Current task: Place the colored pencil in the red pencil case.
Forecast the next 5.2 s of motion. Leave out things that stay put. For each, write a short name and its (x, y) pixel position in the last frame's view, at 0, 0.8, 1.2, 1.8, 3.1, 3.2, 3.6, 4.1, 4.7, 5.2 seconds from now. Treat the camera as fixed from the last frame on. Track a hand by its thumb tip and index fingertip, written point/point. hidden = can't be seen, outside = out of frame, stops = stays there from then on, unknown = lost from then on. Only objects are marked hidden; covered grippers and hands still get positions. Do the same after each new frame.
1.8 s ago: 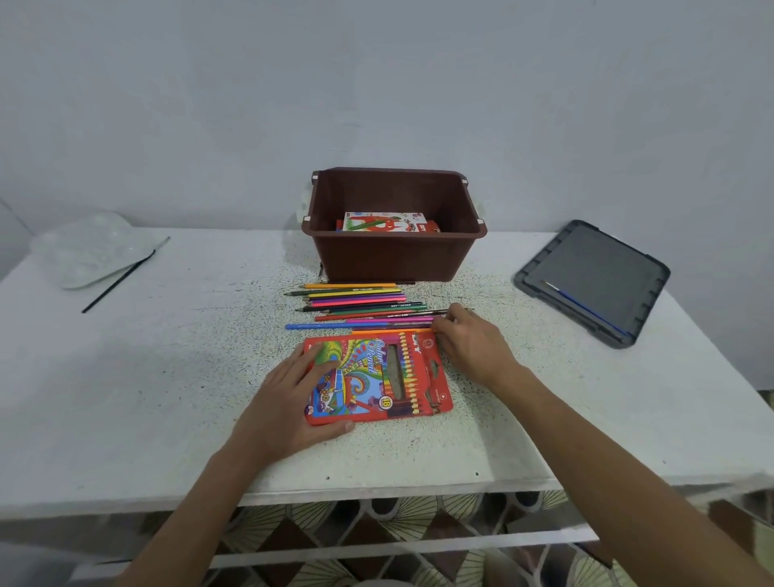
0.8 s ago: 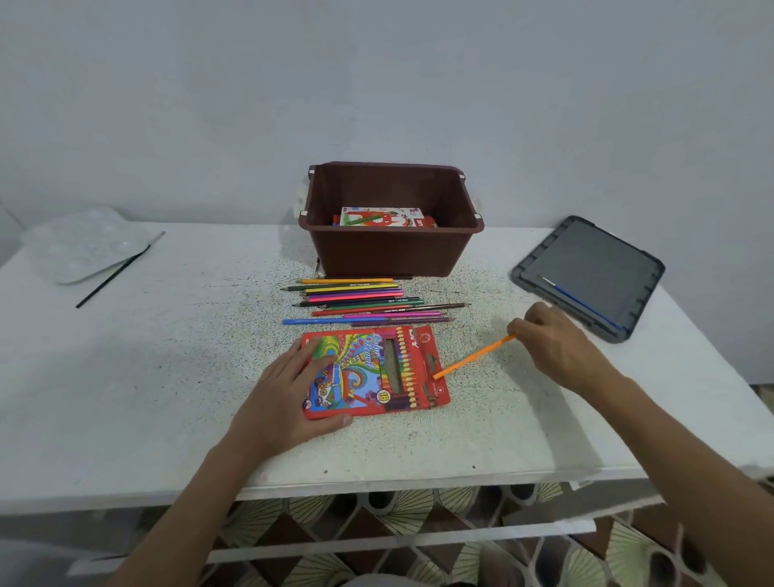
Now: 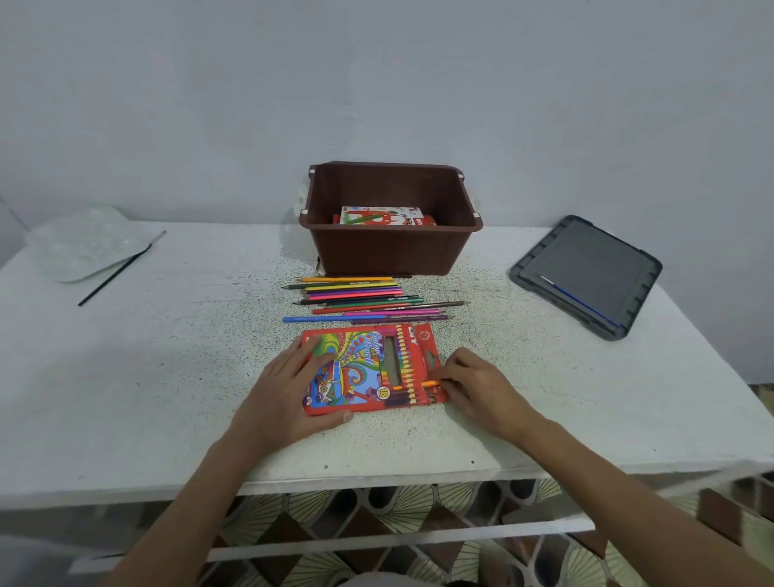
dull purple colored pencil: (402, 320) (402, 320) (402, 319) (458, 321) (390, 386) (390, 385) hidden hidden hidden hidden
magenta colored pencil: (397, 315) (397, 315) (397, 315) (397, 315) (397, 315) (397, 315) (397, 315) (401, 314) (484, 339) (428, 365)
right hand: (439, 387)/(428, 378) (446, 349)/(436, 346) (455, 321)/(447, 308) (504, 319)/(500, 314) (438, 379)/(428, 380) (439, 377)/(428, 379) (450, 330)/(443, 308) (449, 319)/(447, 318) (529, 325)/(525, 320) (464, 361)/(459, 355)

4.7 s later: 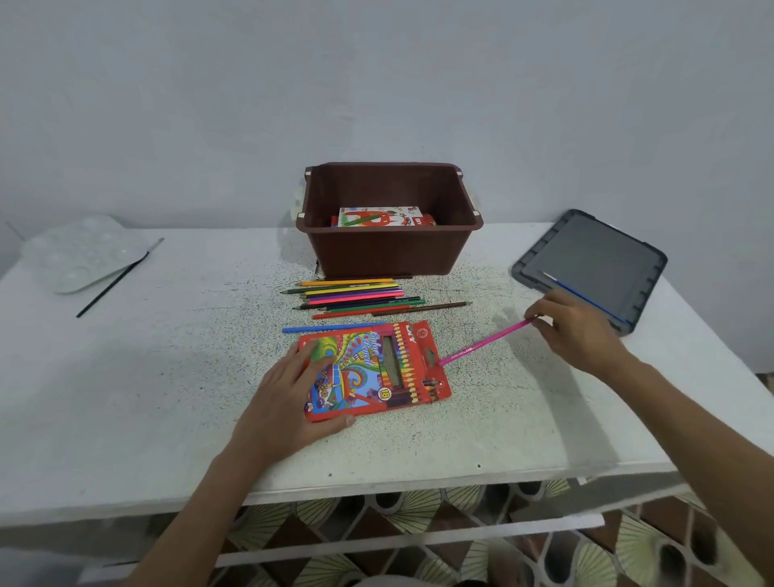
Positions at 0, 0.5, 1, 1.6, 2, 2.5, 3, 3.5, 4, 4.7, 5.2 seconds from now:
magenta colored pencil: (487, 340) (431, 369) (394, 384) hidden hidden hidden hidden hidden hidden hidden hidden
brown colored pencil: (422, 309) (422, 309) (422, 309) (421, 310) (426, 314) (460, 328) (467, 349) (400, 372) (395, 377) hidden hidden
right hand: (533, 325)/(528, 319) (468, 363)/(463, 356) (440, 377)/(433, 378) (463, 328)/(453, 302) (470, 318)/(458, 308) (502, 326)/(495, 320) (524, 338)/(500, 334) (443, 371)/(433, 365) (447, 369)/(443, 363) (443, 355)/(434, 349) (416, 313)/(405, 294)

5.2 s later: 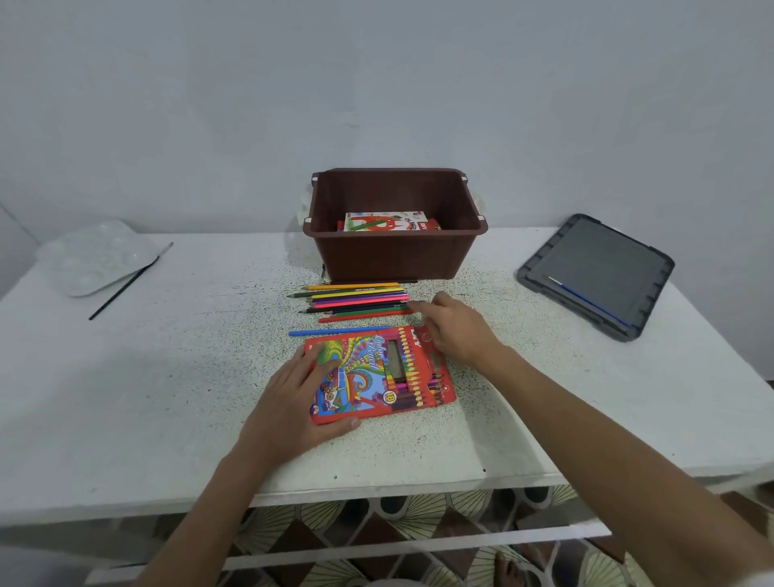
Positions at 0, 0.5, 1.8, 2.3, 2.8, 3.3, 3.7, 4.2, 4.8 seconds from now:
red colored pencil: (368, 316) (395, 322) (399, 374) (398, 376) hidden hidden hidden hidden hidden
blue colored pencil: (341, 330) (341, 330) (341, 330) (341, 330) (341, 330) (341, 330) (346, 329) (421, 341) (463, 349)
right hand: (421, 316)/(410, 298) (437, 317)/(437, 312) (437, 378)/(434, 364) (439, 373)/(432, 367) (439, 348)/(431, 342) (391, 325)/(384, 314) (398, 325)/(393, 322) (471, 328)/(464, 329) (505, 344)/(496, 338)

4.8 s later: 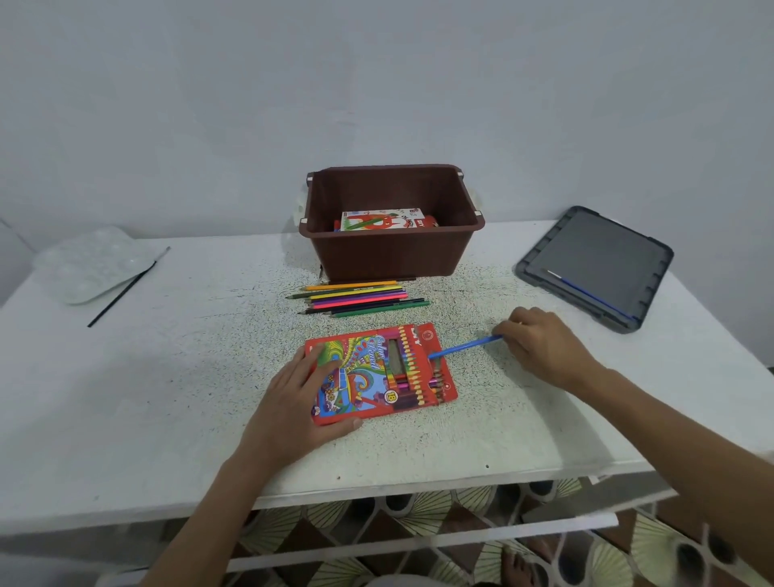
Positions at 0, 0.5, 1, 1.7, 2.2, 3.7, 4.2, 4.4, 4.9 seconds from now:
blue colored pencil: (463, 346) (404, 369) (399, 372) hidden hidden hidden hidden hidden hidden
green colored pencil: (380, 310) (380, 310) (380, 310) (380, 310) (381, 309) (356, 332) (404, 337) (467, 337) (438, 352)
left hand: (360, 422)/(337, 360) (359, 421)/(335, 359) (358, 422)/(336, 360) (330, 349)/(316, 332) (342, 317)/(345, 306) (397, 341)/(396, 335) (390, 343)/(390, 336) (348, 369)/(338, 347) (339, 375)/(327, 348)
right hand: (505, 339)/(496, 334) (439, 362)/(431, 357) (443, 365)/(433, 363) (446, 361)/(435, 363) (448, 359)/(433, 357) (419, 342)/(413, 334) (449, 343)/(445, 329) (512, 338)/(507, 327) (483, 344)/(478, 334)

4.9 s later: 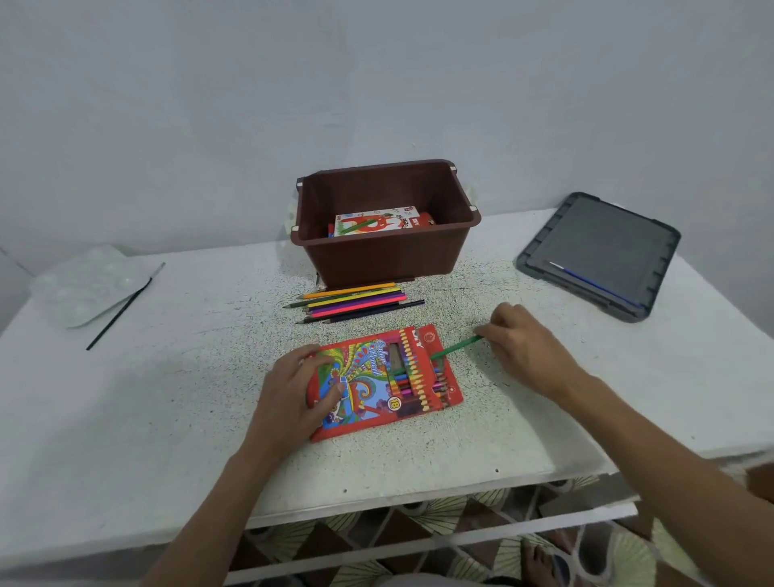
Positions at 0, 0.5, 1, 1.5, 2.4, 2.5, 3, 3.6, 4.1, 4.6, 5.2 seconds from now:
green colored pencil: (440, 355) (401, 368) hidden hidden hidden hidden hidden hidden hidden hidden hidden
dark navy colored pencil: (375, 311) (375, 311) (375, 311) (379, 313) (328, 290) (332, 300) (380, 316) (471, 332) (397, 362) hidden hidden
left hand: (340, 385)/(327, 357) (340, 384)/(326, 357) (321, 354)/(313, 341) (333, 320)/(337, 311) (375, 318)/(368, 310) (384, 322)/(377, 314) (352, 323)/(353, 323) (324, 379)/(310, 357) (325, 376)/(311, 356) (312, 342)/(306, 333) (315, 320)/(317, 315)
right hand: (486, 343)/(481, 333) (453, 355)/(438, 338) (452, 368)/(436, 348) (454, 363)/(439, 343) (422, 322)/(418, 302) (411, 318)/(408, 299) (440, 322)/(438, 316) (518, 319)/(513, 313) (443, 355)/(430, 349) (448, 356)/(433, 343) (449, 352)/(434, 341)

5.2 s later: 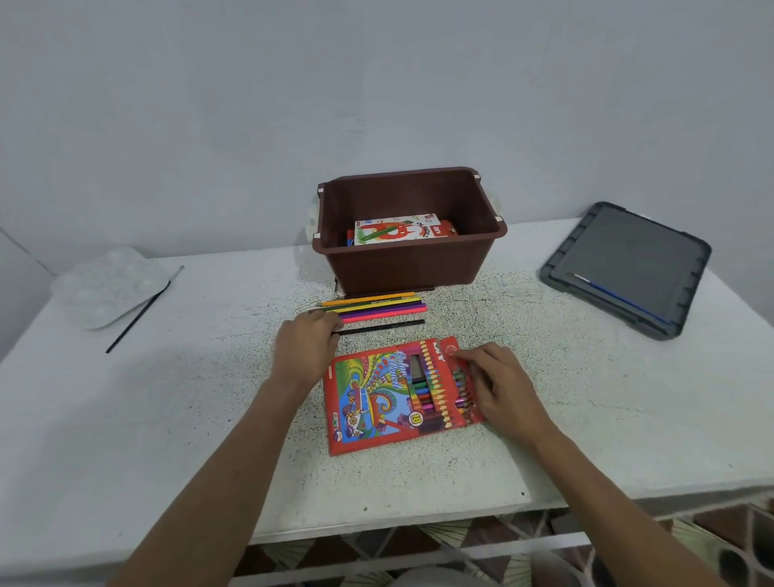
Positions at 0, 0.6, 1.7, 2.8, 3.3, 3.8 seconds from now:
black colored pencil: (375, 328) (347, 305) (499, 344) (418, 375) hidden hidden
left hand: (334, 329)/(336, 323) (386, 331)/(380, 324) (386, 384)/(377, 359) (383, 383)/(374, 357) (350, 336)/(346, 318) (349, 326)/(351, 318)
right hand: (472, 367)/(457, 355) (458, 349)/(452, 333) (556, 333)/(547, 322) (468, 374)/(455, 352) (472, 370)/(460, 361) (471, 370)/(458, 362)

